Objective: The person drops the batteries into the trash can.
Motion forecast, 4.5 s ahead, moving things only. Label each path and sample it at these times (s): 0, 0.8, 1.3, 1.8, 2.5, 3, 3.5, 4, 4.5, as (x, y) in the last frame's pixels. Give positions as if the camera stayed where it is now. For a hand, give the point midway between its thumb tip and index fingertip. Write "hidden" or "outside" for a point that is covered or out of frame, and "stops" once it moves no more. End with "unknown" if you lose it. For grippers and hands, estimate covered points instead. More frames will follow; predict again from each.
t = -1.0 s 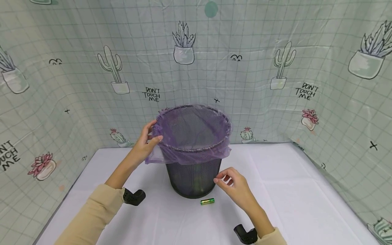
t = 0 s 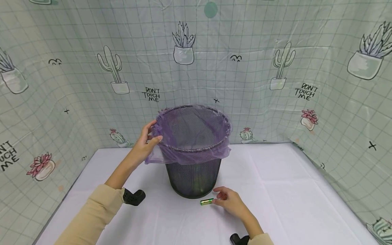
green and gold battery: (207, 201) (207, 202) (208, 202) (209, 200) (218, 177) (224, 152) (211, 133) hidden hidden
right hand: (214, 195) (213, 201) (215, 202) (216, 200) (224, 180) (231, 158) (219, 139) stops

